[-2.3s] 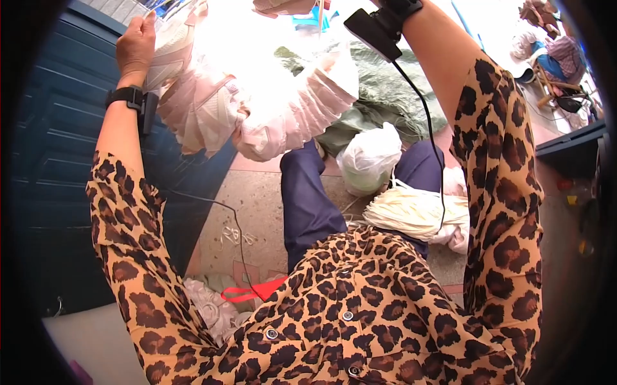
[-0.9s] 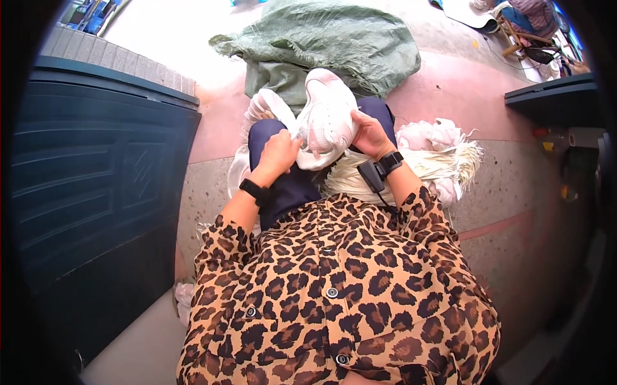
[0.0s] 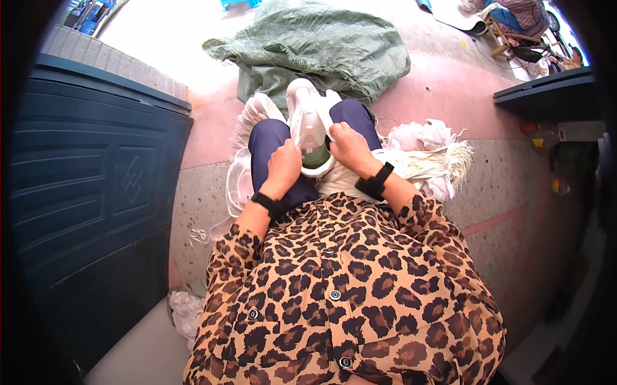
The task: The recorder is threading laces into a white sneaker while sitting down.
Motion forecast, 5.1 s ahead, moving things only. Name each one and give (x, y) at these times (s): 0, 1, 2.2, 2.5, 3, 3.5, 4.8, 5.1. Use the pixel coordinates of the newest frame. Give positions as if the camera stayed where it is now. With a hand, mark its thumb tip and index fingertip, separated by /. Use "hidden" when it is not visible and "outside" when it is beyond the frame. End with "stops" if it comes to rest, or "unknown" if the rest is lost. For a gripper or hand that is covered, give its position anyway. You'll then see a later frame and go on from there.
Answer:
white sneaker: (309, 127) (301, 124) (308, 122) (309, 130) (309, 129) (309, 129) (309, 129) (310, 140)
white shoelace: hidden hidden hidden hidden hidden (351, 151) (286, 179) (327, 129)
left hand: (299, 147)/(291, 150) (305, 149)/(314, 148) (313, 149)/(320, 156) (310, 157)/(316, 164) (304, 168)/(306, 172) (336, 181)/(335, 165) (289, 123)/(289, 126) (307, 125)/(298, 120)
right hand: (337, 142)/(335, 134) (323, 147)/(322, 137) (332, 146)/(329, 135) (333, 151)/(328, 140) (365, 158)/(361, 154) (371, 149)/(366, 143) (330, 136)/(324, 137) (331, 122)/(324, 118)

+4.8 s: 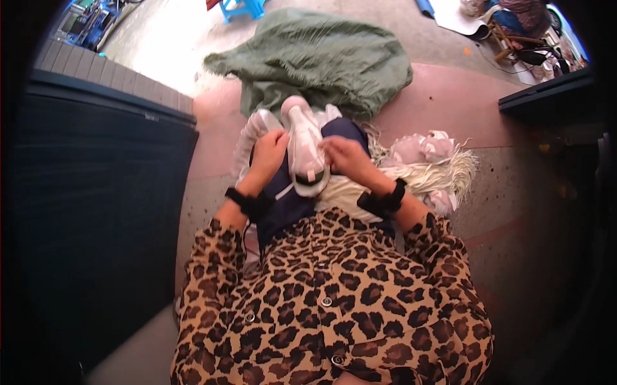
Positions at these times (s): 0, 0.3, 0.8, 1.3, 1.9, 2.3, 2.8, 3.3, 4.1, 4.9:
white shoelace: (283, 192) (324, 142) (312, 134) (307, 135) (304, 135) (305, 134) (302, 132) (306, 130) (290, 131) (263, 132)
left hand: (286, 136)/(287, 139) (305, 138)/(296, 133) (307, 137)/(297, 138) (306, 136)/(297, 138) (304, 135)/(296, 137) (303, 137)/(296, 137) (302, 138)/(298, 135) (298, 135)/(296, 135) (265, 131)/(263, 129) (172, 111)/(175, 113)
right hand: (326, 150)/(321, 151) (328, 134)/(321, 131) (322, 130)/(322, 134) (313, 129)/(317, 133) (309, 132)/(310, 137) (309, 133)/(308, 135) (310, 130)/(305, 126) (313, 135)/(306, 123) (312, 141)/(310, 121) (318, 146)/(317, 127)

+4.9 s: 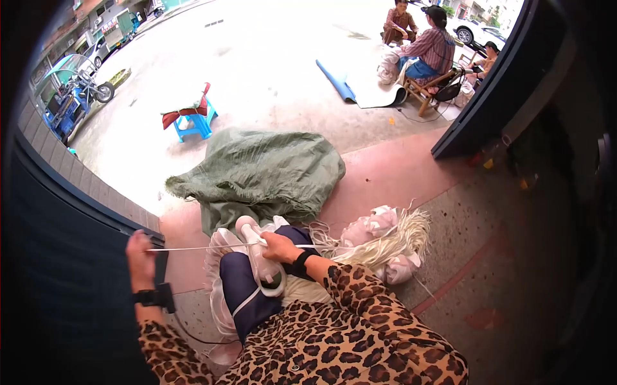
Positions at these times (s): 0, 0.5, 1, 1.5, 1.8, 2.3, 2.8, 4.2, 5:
white shoelace: (217, 247) (202, 271) (274, 237) (262, 241) (254, 244) (251, 243) (252, 252) stops
left hand: (139, 232)/(142, 234) (64, 294)/(68, 300) (198, 278)/(202, 274) (247, 258)/(247, 264) (243, 251)/(244, 255) (241, 247)/(239, 248) (243, 255)/(240, 258) (246, 261)/(247, 253) (248, 262)/(247, 253)
right hand: (265, 252)/(262, 236) (275, 255)/(272, 249) (454, 163)/(451, 157) (299, 236)/(295, 235) (273, 253)/(271, 252) (269, 241)/(268, 241) (266, 246)/(266, 246) (270, 255)/(269, 249) (266, 256)/(267, 254)

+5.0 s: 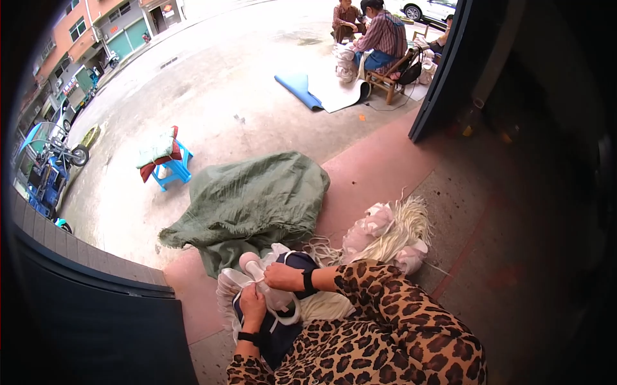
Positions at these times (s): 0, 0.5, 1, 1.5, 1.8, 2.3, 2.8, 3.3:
white shoelace: (260, 281) (260, 279) (301, 252) (295, 272) (289, 268) (288, 272) (290, 268) (284, 273)
left hand: (258, 293)/(255, 285) (261, 290)/(258, 284) (264, 291)/(260, 283) (265, 292)/(261, 284) (264, 290)/(260, 282) (263, 291)/(260, 284) (263, 291)/(261, 283) (275, 300)/(275, 288)
right hand: (274, 283)/(275, 281) (273, 278)/(270, 276) (363, 201)/(361, 203) (361, 199)/(360, 200) (265, 286)/(262, 279) (267, 291)/(268, 288) (264, 289)/(265, 288) (293, 295)/(295, 290)

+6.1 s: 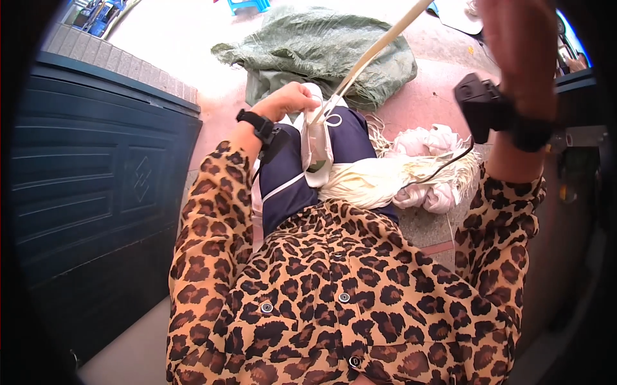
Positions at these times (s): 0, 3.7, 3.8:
white sneaker: (316, 140) (301, 138) (304, 137)
left hand: (314, 108)/(306, 111) (288, 126)/(287, 124) (289, 125)/(287, 123)

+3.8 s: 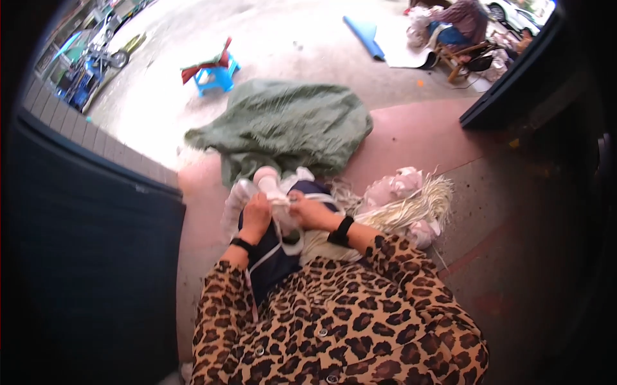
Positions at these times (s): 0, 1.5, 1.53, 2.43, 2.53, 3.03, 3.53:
white shoelace: (281, 202) (279, 202) (279, 202) (283, 210) (285, 213) (284, 210) (275, 227)
left hand: (267, 203)/(265, 201) (266, 202)/(265, 199) (266, 203)/(266, 200) (278, 207)/(276, 205) (279, 205)/(277, 202) (279, 197)/(276, 194) (276, 202)/(270, 203)
right hand: (292, 217)/(293, 214) (297, 229)/(297, 225) (296, 229)/(296, 224) (288, 216)/(289, 213) (289, 218)/(289, 213) (293, 225)/(293, 222) (287, 234)/(286, 230)

